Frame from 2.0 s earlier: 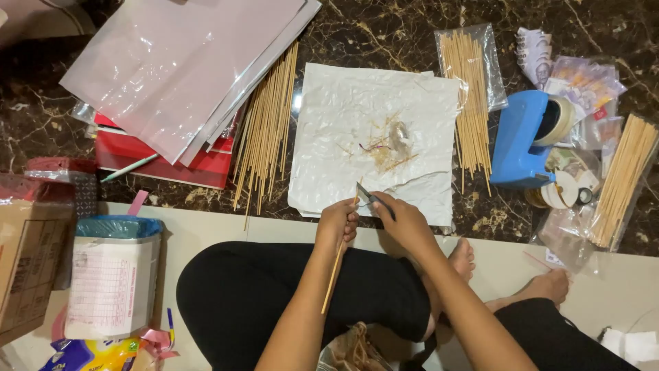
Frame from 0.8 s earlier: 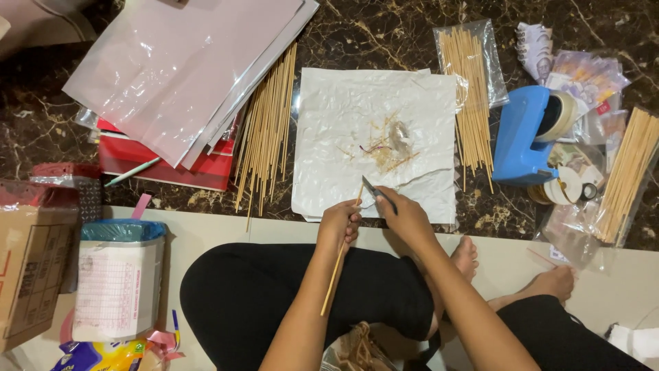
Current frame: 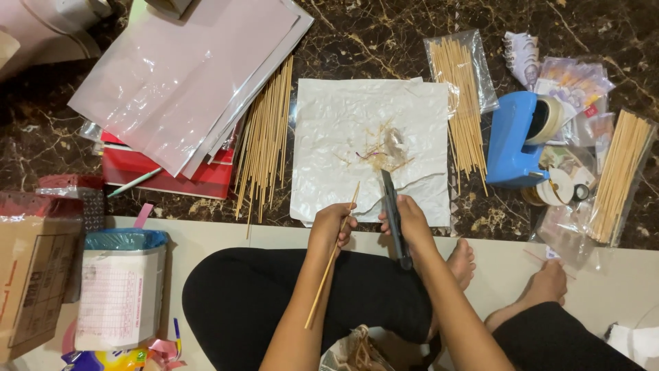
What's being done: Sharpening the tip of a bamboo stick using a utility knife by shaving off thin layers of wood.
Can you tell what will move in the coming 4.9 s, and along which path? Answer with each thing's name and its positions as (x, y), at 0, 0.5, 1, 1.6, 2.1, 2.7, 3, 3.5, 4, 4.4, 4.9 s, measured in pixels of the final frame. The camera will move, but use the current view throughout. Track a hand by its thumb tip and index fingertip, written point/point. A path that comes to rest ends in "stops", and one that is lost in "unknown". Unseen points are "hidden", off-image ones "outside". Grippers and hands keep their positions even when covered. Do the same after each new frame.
bamboo stick: (333, 256) (338, 250) (338, 249) (339, 254) (340, 254) stops
left hand: (347, 209)/(353, 204) (352, 203)/(360, 196) (353, 200)/(360, 191) (354, 209)/(355, 206) stops
right hand: (402, 197)/(389, 202) (393, 193)/(381, 197) (389, 194)/(381, 200) (378, 209)/(373, 199) (378, 204)/(375, 197) (378, 201)/(376, 196) (378, 203)/(374, 197) (379, 200)/(376, 194) (381, 202)/(378, 195) (382, 196)/(380, 192) (380, 195)/(378, 190)

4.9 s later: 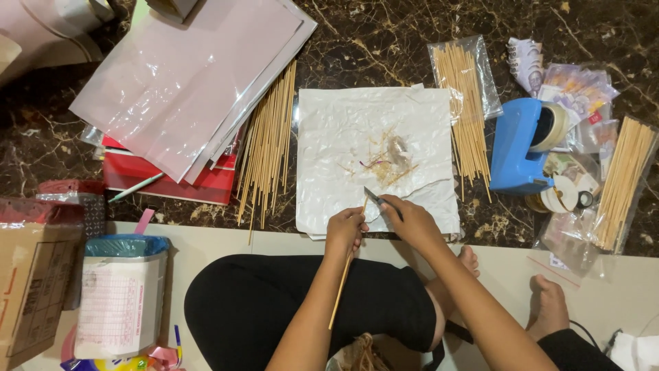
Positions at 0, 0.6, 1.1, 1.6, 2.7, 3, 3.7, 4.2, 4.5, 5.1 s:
bamboo stick: (348, 262) (347, 261) (340, 260) (348, 282) (403, 322) (400, 325) (402, 326) (396, 321) (367, 296) (366, 295)
black utility knife: (395, 213) (408, 219) (416, 234) (425, 213) (461, 232) (475, 244) (460, 273) (457, 272) (424, 229) (410, 238)
left hand: (360, 218)/(360, 211) (360, 213)/(362, 206) (366, 209)/(373, 200) (376, 226)/(386, 211) (408, 286)/(410, 275) (407, 288)/(412, 277) (411, 297)/(416, 265) (402, 283)/(406, 265) (375, 236)/(378, 230) (375, 229)/(377, 227)
right hand: (384, 204)/(381, 199) (392, 200)/(387, 200) (420, 206)/(406, 219) (411, 195)/(416, 188) (432, 250)/(438, 200) (500, 254)/(454, 227) (445, 281)/(442, 258) (427, 275)/(436, 255) (409, 227)/(417, 219) (392, 231)/(390, 225)

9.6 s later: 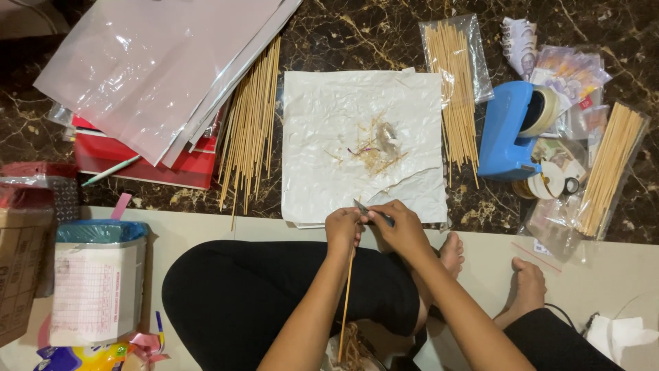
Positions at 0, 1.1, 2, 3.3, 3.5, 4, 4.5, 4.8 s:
bamboo stick: (348, 280) (349, 279) (349, 280) (351, 281) (349, 282) (346, 281) (363, 281) (381, 280)
black utility knife: (391, 222) (394, 224) (396, 224) (391, 221) (390, 220) (399, 223) (404, 208) (436, 198)
left hand: (357, 213)/(359, 211) (356, 212)/(359, 211) (357, 215)/(360, 214) (357, 216)/(360, 217) (357, 216)/(360, 218) (361, 216)/(364, 216) (379, 223)/(378, 220) (393, 243)/(400, 233)
right hand: (372, 214)/(369, 210) (374, 218)/(372, 213) (378, 216)/(375, 211) (374, 215)/(371, 211) (372, 214)/(370, 209) (390, 191)/(388, 193) (379, 191)/(385, 193) (411, 184)/(408, 181)

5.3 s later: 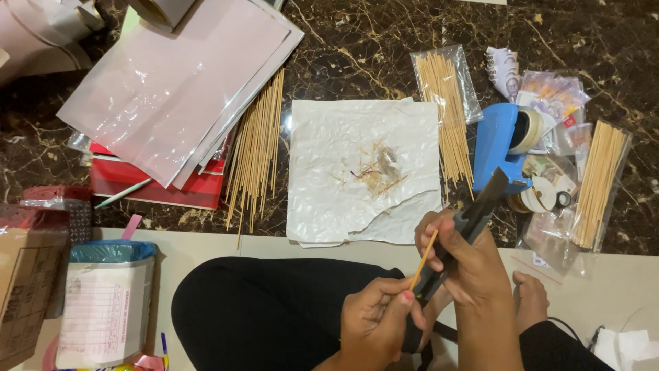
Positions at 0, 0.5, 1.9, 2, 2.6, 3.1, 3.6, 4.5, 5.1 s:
bamboo stick: (403, 307) (395, 306) (392, 301) (393, 303) (391, 300) (384, 293) stops
black utility knife: (463, 229) (454, 218) (456, 232) (460, 234) (458, 234) (434, 255) (432, 263) (438, 260) (445, 249)
left hand: (406, 298)/(417, 286) (397, 297)/(409, 283) (395, 286)/(408, 277) (396, 289)/(409, 280) (393, 285)/(406, 276) (388, 279)/(395, 259) (386, 283)/(385, 272) (391, 282)/(393, 274) (389, 281)/(394, 272)
right hand: (447, 225)/(433, 233) (427, 203)/(422, 197) (424, 230)/(417, 222) (428, 231)/(420, 222) (424, 236)/(416, 214) (460, 244)/(419, 259) (415, 251)/(414, 259) (422, 245)/(421, 258) (429, 231)/(426, 245)

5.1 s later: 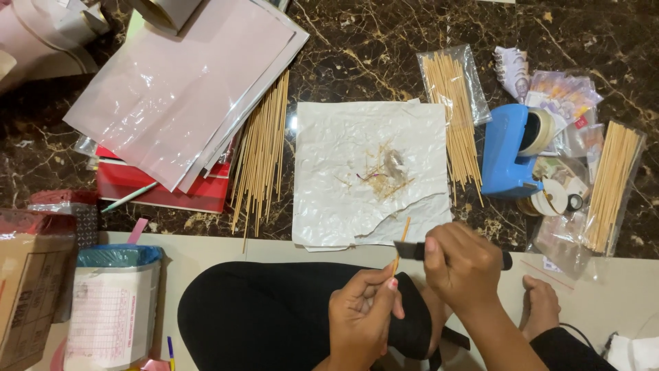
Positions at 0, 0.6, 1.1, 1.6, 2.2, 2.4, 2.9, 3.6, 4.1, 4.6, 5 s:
black utility knife: (451, 255) (452, 245) (448, 250) (449, 234) (438, 255) (444, 245) (446, 244) (455, 236) (442, 267) (453, 249) (444, 267)
right hand: (434, 236)/(431, 250) (434, 224)/(432, 237) (430, 230)/(428, 243) (436, 213)/(434, 227) (416, 235)/(420, 252) (426, 224)/(425, 238) (428, 222)/(427, 237) (439, 213)/(438, 229) (422, 249)/(423, 262) (435, 227)/(433, 242) (419, 249)/(423, 263)

